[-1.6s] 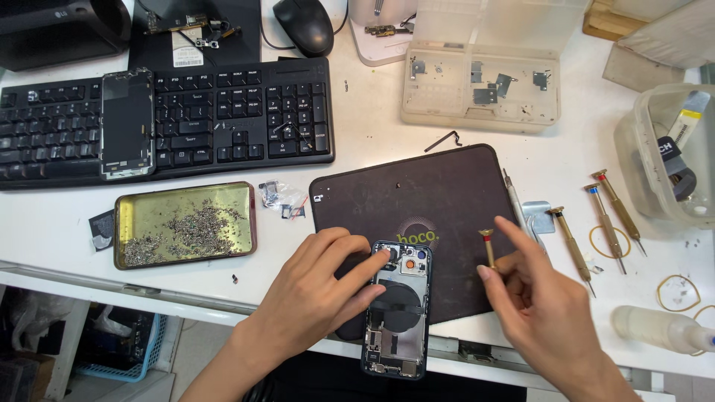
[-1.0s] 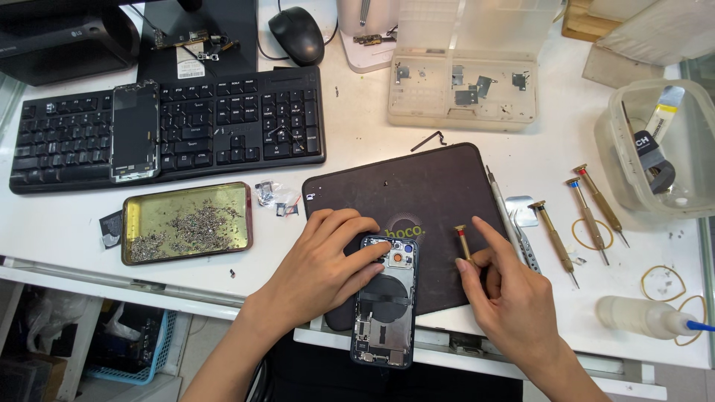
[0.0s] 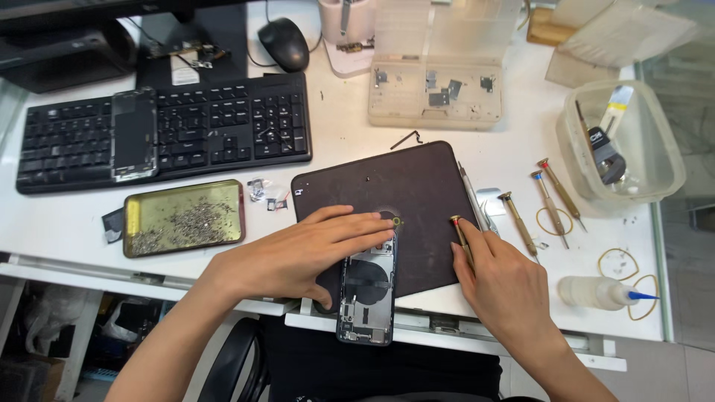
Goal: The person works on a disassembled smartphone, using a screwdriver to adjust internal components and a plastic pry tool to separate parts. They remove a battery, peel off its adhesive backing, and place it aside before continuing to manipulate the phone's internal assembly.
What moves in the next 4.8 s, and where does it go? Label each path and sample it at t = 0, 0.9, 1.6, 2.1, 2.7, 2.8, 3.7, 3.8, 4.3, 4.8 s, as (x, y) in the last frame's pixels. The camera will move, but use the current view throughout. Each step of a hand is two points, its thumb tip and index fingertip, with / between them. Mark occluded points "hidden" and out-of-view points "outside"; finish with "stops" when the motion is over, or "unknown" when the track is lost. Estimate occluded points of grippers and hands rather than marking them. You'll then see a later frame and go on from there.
open blue smartphone chassis: (368, 286) (402, 282) (378, 271) stops
brass screwdriver with red cap: (464, 242) (461, 274) (442, 270) stops
black phone battery: (114, 224) (114, 224) (114, 224) (114, 224) (120, 229) (125, 229) (124, 238) (121, 239) (124, 241) (109, 252)
left hand: (327, 314)/(397, 234) (389, 316)/(375, 259) (251, 355)/(241, 344) (80, 320)/(61, 321) (57, 275)/(53, 267) (65, 275)/(62, 270) (52, 287)/(53, 284) (45, 287)/(46, 287) (36, 306)/(28, 308) (58, 319)/(19, 284)
right hand: (456, 248)/(461, 221) (472, 249)/(476, 237) (472, 249)/(470, 239) (478, 220)/(476, 209) (448, 220)/(443, 207) (396, 240)/(384, 225) (83, 295)/(42, 258) (83, 302)/(42, 262) (108, 305)/(54, 247) (111, 309)/(71, 247)

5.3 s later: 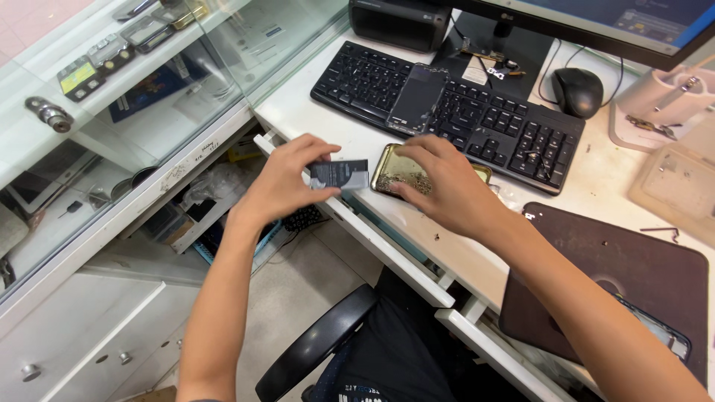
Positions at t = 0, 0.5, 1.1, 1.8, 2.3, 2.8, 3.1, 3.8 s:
black phone battery: (338, 175) (468, 321) (539, 398) (542, 391) (531, 393) (528, 389) (531, 383) (532, 398)
left hand: (337, 193)/(341, 149) (478, 343)/(474, 285) outside/(537, 384) outside outside outside (527, 396)/(547, 394) outside
right hand: (393, 190)/(399, 153) (516, 334)/(504, 312) outside/(594, 390) outside outside outside outside outside

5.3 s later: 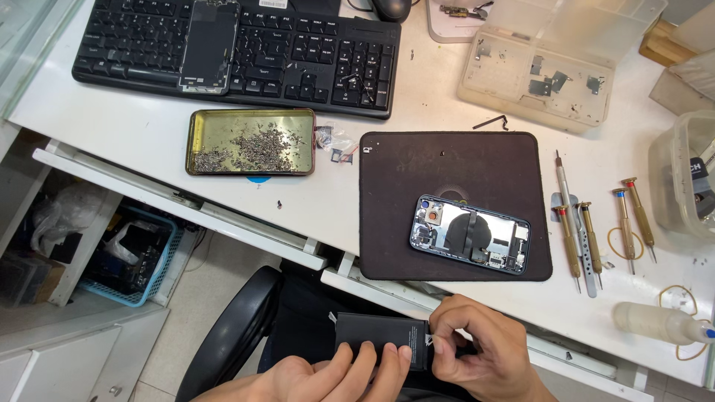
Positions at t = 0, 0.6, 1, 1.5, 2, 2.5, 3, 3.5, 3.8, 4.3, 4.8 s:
black phone battery: (381, 339) (381, 353) (388, 342) (388, 337) (403, 349) (402, 353) (408, 365) (407, 363) (408, 363) (408, 369) (406, 375)
left hand: (385, 376)/(393, 355) (378, 383)/(390, 366) (384, 358)/(388, 349) (384, 346)/(381, 323) (399, 361)/(404, 341) (400, 357)/(407, 342) (406, 364)/(413, 349) (405, 361)/(410, 349) (409, 360)/(411, 344) (418, 345)/(425, 340) (419, 342)/(423, 342)
right hand: (433, 337)/(442, 332) (452, 334)/(459, 337) (458, 341)/(461, 326) (458, 348)/(451, 329) (437, 349)/(437, 326) (436, 340)/(443, 333) (449, 348)/(466, 345) (463, 337)/(476, 336) (461, 348)/(475, 348) (434, 349)/(449, 343) (452, 338)/(460, 339)

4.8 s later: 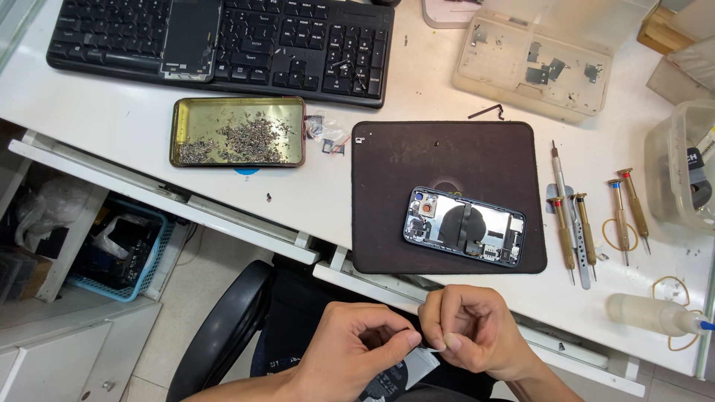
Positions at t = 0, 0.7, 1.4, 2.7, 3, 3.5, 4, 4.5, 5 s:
black phone battery: (399, 372) (390, 358) (391, 357) (390, 347) (388, 350) (393, 351) (394, 350) (396, 347) (390, 349)
left hand: (413, 339)/(416, 338) (398, 329)/(398, 324) (400, 338)/(405, 317) (400, 343)/(398, 309) (399, 346)/(401, 309) (400, 344)/(400, 308) (400, 344)/(398, 307) (400, 341)/(401, 303) (398, 341)/(409, 308)
right hand: (446, 334)/(454, 335) (434, 347)/(438, 331) (418, 337)/(423, 325) (425, 342)/(428, 329) (413, 344)/(419, 334) (416, 339)/(424, 324) (425, 331)/(432, 321) (426, 340)/(429, 317) (421, 341)/(424, 323)

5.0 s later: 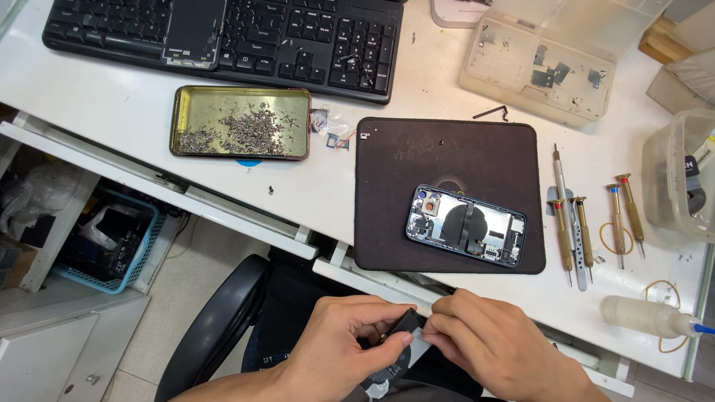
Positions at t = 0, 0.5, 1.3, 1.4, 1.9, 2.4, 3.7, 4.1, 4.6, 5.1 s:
black phone battery: (399, 347) (401, 341) (475, 261) (479, 251) (489, 239) (481, 248) (476, 251) stops
left hand: (407, 340)/(417, 307) (408, 343)/(423, 310) (489, 266)/(500, 236) (493, 259)/(507, 231) (495, 247)/(507, 220) (495, 251)/(508, 230) (487, 253)/(501, 232) stops
right hand: (429, 340)/(434, 322) (451, 323)/(455, 307) (511, 258)/(523, 249) (512, 252)/(529, 245) (521, 237)/(536, 231) (516, 243)/(536, 237) (506, 238)/(525, 230) (509, 253)/(520, 246) (506, 259)/(516, 233) (503, 251)/(521, 237)

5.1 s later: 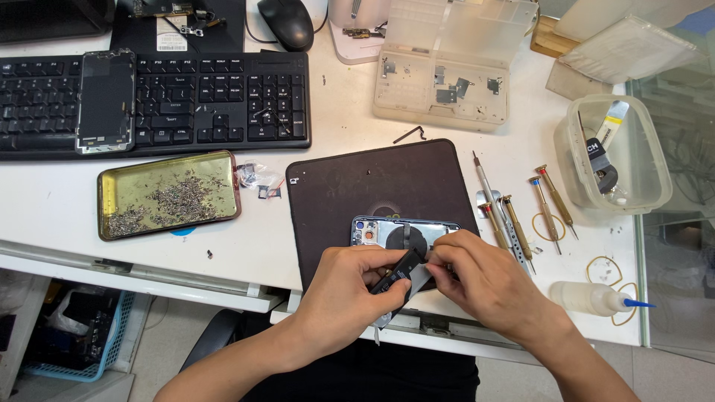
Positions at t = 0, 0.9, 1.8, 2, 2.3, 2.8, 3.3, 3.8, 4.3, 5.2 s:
left hand: (407, 285)/(419, 260) (407, 290)/(420, 266) (406, 294)/(416, 272) (404, 294)/(413, 274) (402, 289)/(411, 266) (403, 292)/(414, 272) (400, 284)/(411, 261) (398, 283)/(411, 261) (399, 286)/(412, 263) (389, 283)/(400, 261)
right hand: (430, 272)/(440, 257) (429, 285)/(430, 262) (435, 281)/(442, 273) (436, 287)/(446, 281) (428, 292)/(433, 276) (430, 280)/(426, 260) (434, 278)/(430, 272) (424, 272)/(435, 262) (439, 265)/(446, 266) (458, 257)/(458, 249)

